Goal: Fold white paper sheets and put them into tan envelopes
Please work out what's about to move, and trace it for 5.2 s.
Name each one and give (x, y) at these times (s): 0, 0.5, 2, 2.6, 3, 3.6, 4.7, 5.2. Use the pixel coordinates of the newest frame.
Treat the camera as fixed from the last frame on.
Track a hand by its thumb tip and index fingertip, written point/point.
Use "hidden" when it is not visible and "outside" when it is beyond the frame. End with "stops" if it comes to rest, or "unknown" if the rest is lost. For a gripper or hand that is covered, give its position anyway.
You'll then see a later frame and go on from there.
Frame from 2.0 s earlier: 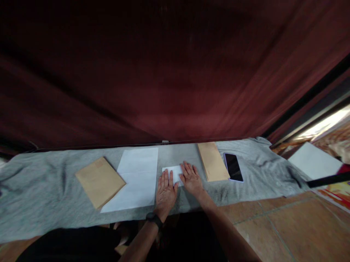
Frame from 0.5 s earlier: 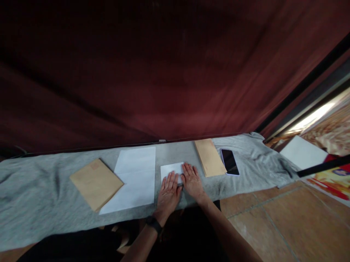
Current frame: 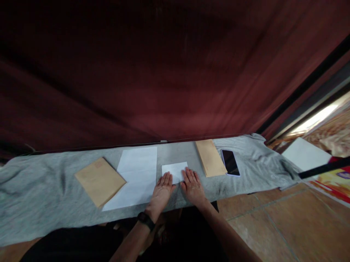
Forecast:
small folded white paper: (175, 173) (175, 173) (182, 175) stops
left hand: (172, 186)/(172, 177) (166, 186)/(173, 179) (168, 177)/(166, 167) (168, 177)/(168, 168) (168, 176)/(169, 166) (187, 182)/(184, 170) (183, 192)/(181, 179) (180, 181)/(177, 168)
right hand: (183, 183)/(183, 172) (178, 184)/(179, 173) (195, 176)/(194, 170) (194, 177)/(192, 170) (180, 183)/(178, 174) (184, 186)/(180, 173) (181, 181)/(178, 173) (185, 179)/(185, 168)

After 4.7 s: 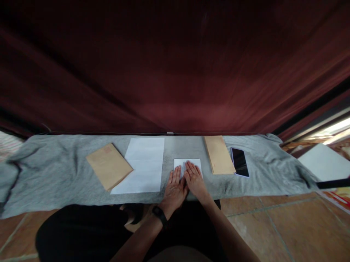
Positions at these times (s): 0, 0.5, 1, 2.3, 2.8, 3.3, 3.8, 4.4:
left hand: (187, 186)/(186, 172) (185, 174)/(183, 161) (184, 174)/(183, 162) (189, 190)/(187, 175) (189, 194)/(187, 178) (188, 200)/(183, 181) (188, 190)/(186, 176) (188, 178)/(187, 166)
right hand: (187, 175)/(184, 166) (191, 173)/(192, 163) (189, 171)/(189, 162) (195, 175)/(197, 163) (189, 190)/(188, 177) (194, 184)/(192, 172) (189, 180)/(187, 169) (191, 177)/(189, 166)

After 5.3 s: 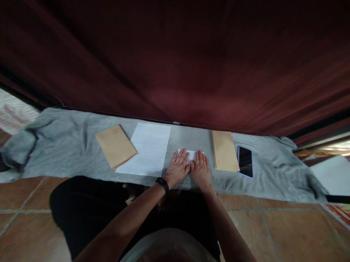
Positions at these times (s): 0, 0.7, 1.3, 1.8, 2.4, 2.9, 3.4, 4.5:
left hand: (189, 166)/(189, 155) (183, 165)/(182, 152) (187, 171)/(191, 161) (189, 179)/(192, 166) (187, 182)/(185, 165) (183, 181)/(181, 165) (196, 166)/(196, 154) (177, 168)/(184, 161)
right hand: (192, 163)/(197, 153) (195, 165)/(203, 155) (189, 173)/(191, 162) (194, 177)/(200, 165) (197, 179)/(205, 167) (193, 179)/(195, 167) (192, 179)/(194, 167) (194, 174)/(195, 164)

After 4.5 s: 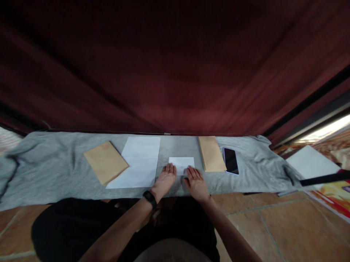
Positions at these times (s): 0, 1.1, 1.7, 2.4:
small folded white paper: (182, 165) (181, 170) stops
left hand: (169, 176)/(175, 169) (172, 170)/(172, 171) (170, 172)/(170, 174) (171, 172)/(168, 177)
right hand: (186, 179)/(186, 170) (180, 173)/(179, 164) (185, 177)/(189, 166) (193, 178)/(195, 167)

